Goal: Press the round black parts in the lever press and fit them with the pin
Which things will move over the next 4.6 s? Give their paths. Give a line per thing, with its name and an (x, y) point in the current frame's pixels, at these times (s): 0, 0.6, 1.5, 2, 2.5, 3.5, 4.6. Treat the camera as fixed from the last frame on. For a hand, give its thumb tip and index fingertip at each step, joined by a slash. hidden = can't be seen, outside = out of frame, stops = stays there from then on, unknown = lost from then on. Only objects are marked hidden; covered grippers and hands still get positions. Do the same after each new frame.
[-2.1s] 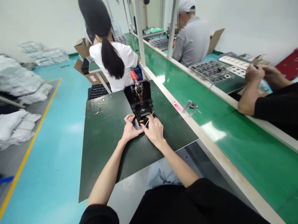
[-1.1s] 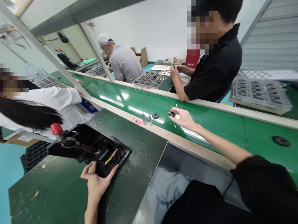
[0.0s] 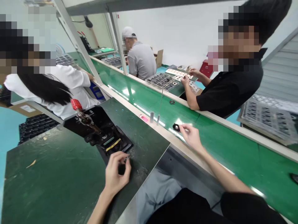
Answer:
thin metal pin: (184, 129) (145, 139) (119, 125) (121, 125) (136, 133) (136, 141) (137, 153)
round black part: (176, 127) (122, 153) (123, 155) (122, 156) (124, 156) (123, 158) (133, 166)
left hand: (104, 161)/(104, 157) (111, 157)/(112, 151) (124, 165)/(118, 156) (123, 166)/(116, 155) (123, 165)/(115, 154) (121, 164)/(114, 155) (118, 164)/(119, 164)
right hand: (155, 127)/(154, 130) (125, 151)/(122, 146) (96, 140)/(96, 144) (96, 142)/(99, 145) (115, 145)/(118, 148) (117, 154)/(118, 159) (117, 150)/(106, 145)

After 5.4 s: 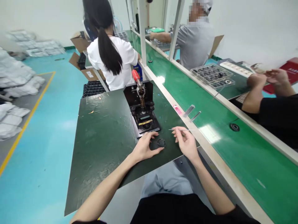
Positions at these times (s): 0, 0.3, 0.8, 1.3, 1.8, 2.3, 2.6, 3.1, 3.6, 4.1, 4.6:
thin metal pin: (179, 129) (174, 130) (168, 130) (167, 130) (163, 134) (190, 129) (188, 136) (185, 136) (185, 135) (188, 134) (188, 133)
red-handled press lever: (136, 75) (136, 75) (136, 75) (136, 75) (136, 75) (136, 75) (136, 75) (136, 75) (136, 75) (136, 62) (150, 108)
round black part: (159, 143) (159, 141) (159, 140) (159, 141) (158, 141) (160, 140) (147, 125) (144, 123) stops
left hand: (140, 148)/(137, 135) (141, 149)/(137, 133) (141, 150)/(136, 131) (141, 149)/(137, 131) (141, 149)/(136, 134) (142, 148)/(136, 135) (129, 132)/(121, 124) (126, 128)/(119, 122) (104, 111)/(99, 110) (119, 64)/(119, 67) (125, 103)/(130, 100)
right hand: (153, 130)/(150, 130) (146, 133)/(143, 134) (142, 135)/(143, 139) (142, 136)/(142, 140) (140, 138)/(141, 142) (162, 130)/(159, 130) (162, 134)/(158, 131) stops

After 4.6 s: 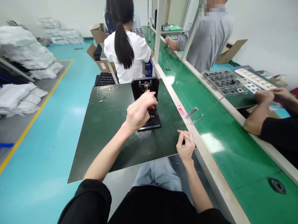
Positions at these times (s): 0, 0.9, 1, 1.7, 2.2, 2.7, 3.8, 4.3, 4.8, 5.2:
thin metal pin: (186, 138) (149, 115) (149, 116) (230, 144) (226, 115) (203, 138) (205, 133) (202, 133) (197, 128) (199, 128)
red-handled press lever: (151, 106) (144, 71) stops
round black part: (147, 121) (146, 120) (147, 120) (231, 142) (226, 121) stops
left hand: (129, 97)/(134, 96) (115, 112)/(118, 108) (115, 112)/(117, 108) (112, 112)/(115, 109) (112, 114)/(116, 108) stops
right hand: (160, 134)/(155, 131) (121, 117)/(128, 116) (123, 118)/(128, 116) (196, 136)/(203, 136) (192, 108)/(195, 110) (171, 136)/(168, 136) (178, 125)/(172, 126) (176, 124)/(171, 128) (176, 125)/(171, 127) (179, 127)/(173, 130)

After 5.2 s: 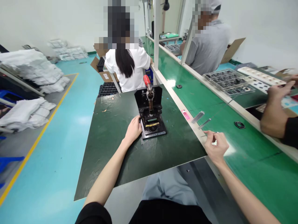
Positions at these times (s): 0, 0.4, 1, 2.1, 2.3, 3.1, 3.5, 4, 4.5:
thin metal pin: (211, 132) (197, 134) (202, 134) (204, 136) (251, 134) (196, 100) (217, 122) (202, 136) (181, 155)
round black part: (179, 86) (179, 86) (179, 86) (179, 86) (179, 86) (193, 100) (214, 120) (233, 166) (160, 149)
left hand: (116, 123)/(120, 116) (116, 123)/(120, 116) (116, 123)/(119, 116) (115, 123)/(117, 117) (115, 123)/(117, 117) (114, 122)/(116, 118) (110, 119)/(111, 116) (147, 147)/(151, 142) (143, 137)/(143, 136)
right hand: (189, 132)/(182, 135) (172, 139)/(168, 134) (175, 137)/(174, 131) (181, 141)/(174, 135) (214, 135)/(217, 126) (164, 97)/(168, 95) (180, 111)/(183, 110) (195, 150)/(190, 151) (150, 140)/(148, 141)

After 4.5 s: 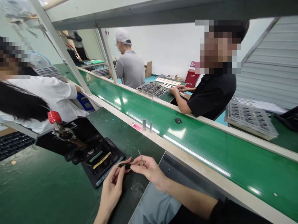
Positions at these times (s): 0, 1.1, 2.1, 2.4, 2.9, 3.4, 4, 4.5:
thin metal pin: (141, 158) (114, 133) (109, 137) (110, 136) (115, 130) (132, 141) (130, 143) (127, 153)
round black part: (125, 166) (122, 164) (120, 161) (119, 162) (120, 163) stops
left hand: (104, 168)/(106, 164) (119, 178)/(113, 164) (120, 176)/(113, 166) (120, 178)/(112, 165) (119, 178)/(111, 165) (118, 180)/(108, 163) (118, 178)/(108, 160) (115, 179)/(104, 161)
right hand: (109, 167)/(111, 167) (91, 150)/(92, 152) (89, 155)/(89, 158) (87, 158)/(90, 162) (93, 149)/(95, 151) (111, 164)/(113, 166) (111, 165)/(112, 168) (109, 168)/(110, 172)

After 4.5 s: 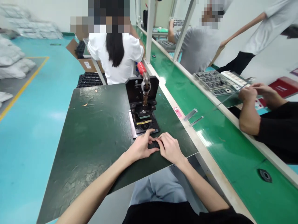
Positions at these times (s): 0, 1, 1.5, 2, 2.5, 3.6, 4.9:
thin metal pin: (157, 139) (170, 135) (167, 134) (165, 135) (164, 131) (162, 136) (184, 144)
round black part: (154, 145) (157, 144) (157, 143) (157, 143) (158, 142) (157, 142) (142, 125)
left hand: (135, 150)/(134, 132) (138, 151)/(133, 133) (138, 151)/(134, 133) (138, 151)/(135, 133) (139, 151)/(135, 133) (138, 151)/(134, 134) (123, 129)/(116, 122)
right hand: (136, 139)/(135, 143) (154, 134)/(148, 126) (149, 135)/(146, 132) (147, 137)/(143, 134) (144, 138)/(144, 132) (141, 139)/(141, 144) (162, 138)/(158, 132)

